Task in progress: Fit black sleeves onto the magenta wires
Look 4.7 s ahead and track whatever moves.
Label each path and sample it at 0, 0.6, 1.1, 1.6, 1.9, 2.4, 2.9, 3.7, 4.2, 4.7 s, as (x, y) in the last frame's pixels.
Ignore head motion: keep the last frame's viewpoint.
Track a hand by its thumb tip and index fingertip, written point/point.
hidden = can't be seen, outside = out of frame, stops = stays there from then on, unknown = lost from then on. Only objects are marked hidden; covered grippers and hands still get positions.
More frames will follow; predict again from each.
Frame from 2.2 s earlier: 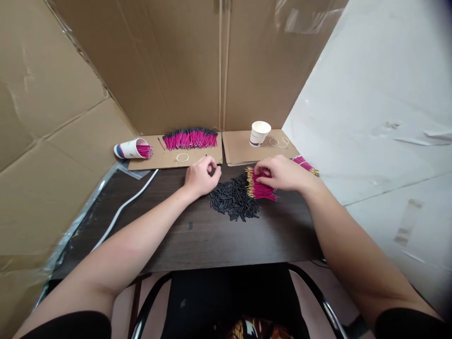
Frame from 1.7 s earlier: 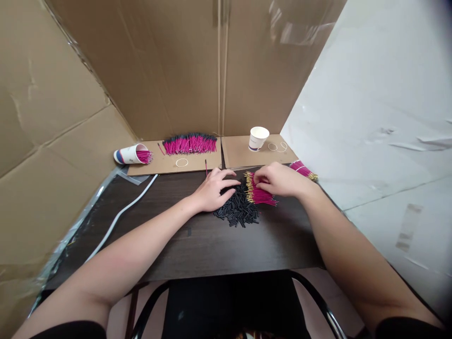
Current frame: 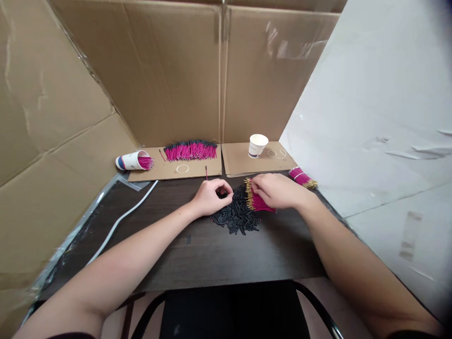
magenta wire: hidden (239, 182) (237, 184) (236, 185) (236, 184) (235, 186) (234, 186) (237, 180) (228, 177) (204, 171)
black sleeve: hidden (230, 181) (230, 182) (231, 184) (232, 184) (232, 186) (232, 186) (235, 174) (228, 168) (205, 164)
left hand: (231, 195)/(231, 195) (227, 186)/(232, 185) (227, 184)/(230, 183) (228, 186)/(231, 185) (230, 187)/(232, 186) (230, 188)/(232, 187) (230, 188)/(232, 188) (234, 189)/(233, 188) (229, 184)/(227, 189) (205, 178)/(203, 182)
right hand: (258, 190)/(260, 194) (244, 183)/(241, 185) (242, 185)/(241, 188) (240, 185)/(239, 189) (239, 185)/(238, 189) (239, 186)/(238, 190) (238, 187)/(236, 190) (235, 183)/(236, 186) (234, 183)/(233, 182) (244, 186)/(247, 187)

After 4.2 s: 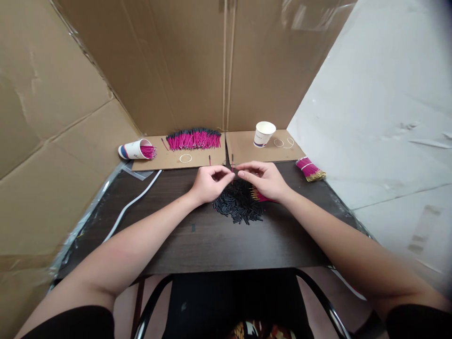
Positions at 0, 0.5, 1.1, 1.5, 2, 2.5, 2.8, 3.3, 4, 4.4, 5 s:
magenta wire: (233, 167) (208, 161) (210, 163) stops
black sleeve: (232, 157) (208, 153) (210, 157) stops
magenta wire: hidden hidden hidden hidden hidden (251, 175) (245, 173) (243, 175) stops
left hand: (233, 174)/(231, 179) (208, 167)/(206, 172) (210, 169)/(207, 173) (220, 171)/(215, 174) (241, 191)/(247, 188) (240, 192)/(244, 191) (239, 191)/(240, 193) (234, 183)/(237, 180) (236, 185)/(237, 186) (235, 188)/(235, 188) (235, 188)/(234, 189)
right hand: (238, 173)/(237, 172) (249, 176)/(252, 177) (262, 177)/(266, 181) (268, 191)/(269, 194) (267, 192)/(267, 196) (257, 183)/(258, 182) (250, 178)/(251, 178) (248, 176)/(248, 177) stops

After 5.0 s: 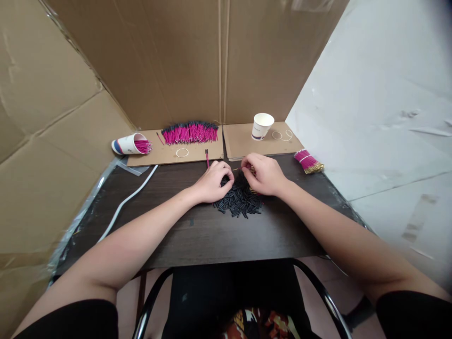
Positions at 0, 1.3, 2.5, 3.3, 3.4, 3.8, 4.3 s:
left hand: (233, 182)/(232, 183) (230, 169)/(230, 169) (230, 172)/(231, 174) (233, 198)/(231, 198) (234, 195)/(233, 197) (234, 172)/(234, 174) (233, 170)/(234, 172)

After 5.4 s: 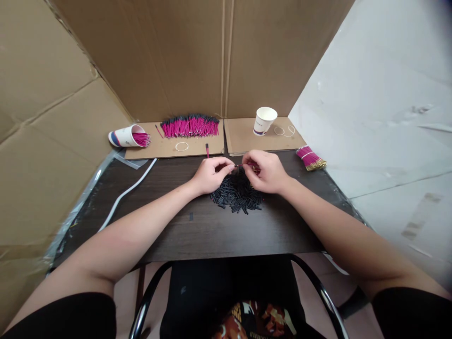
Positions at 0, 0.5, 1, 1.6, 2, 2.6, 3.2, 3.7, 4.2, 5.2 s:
magenta wire: (240, 166) (241, 165) (240, 166) (240, 166) (239, 167) (239, 166) (241, 159) (238, 160) (232, 160) (204, 152)
black sleeve: (234, 166) (235, 165) (235, 165) (236, 166) (235, 166) (235, 165) (243, 149) (241, 152) (235, 150) (205, 145)
left hand: (234, 167)/(235, 171) (234, 166)/(235, 170) (235, 167)/(235, 170) (234, 167)/(236, 169) (234, 166)/(236, 169) (235, 166)/(235, 168) (237, 167)/(236, 169) (238, 170)/(236, 174) (232, 167)/(228, 172) (206, 158)/(202, 162)
right hand: (246, 168)/(246, 169) (246, 168)/(245, 168) (246, 167)/(245, 169) (245, 167)/(245, 169) (245, 168)/(245, 169) (244, 166)/(244, 168) (238, 160)/(241, 162) (236, 163)/(239, 166) (237, 163)/(238, 164) (256, 161)/(258, 164)

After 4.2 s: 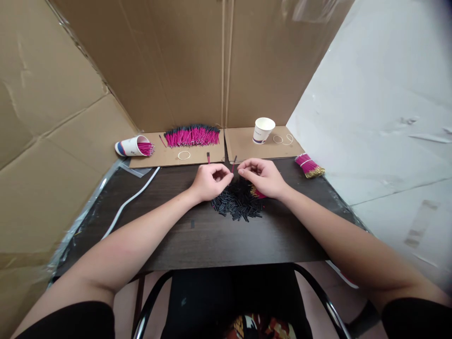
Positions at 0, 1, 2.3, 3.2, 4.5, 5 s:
magenta wire: (232, 169) (206, 161) stops
black sleeve: (235, 159) (207, 154) stops
left hand: (232, 175)/(229, 180) (207, 166)/(204, 170) (228, 177)/(228, 176) (234, 181)/(234, 183) (230, 171)/(231, 172) (232, 173)/(233, 175)
right hand: (238, 172)/(238, 172) (256, 169)/(258, 171) (258, 178)/(259, 180) (245, 172)/(238, 171) (246, 169)/(244, 171) (245, 171)/(241, 175)

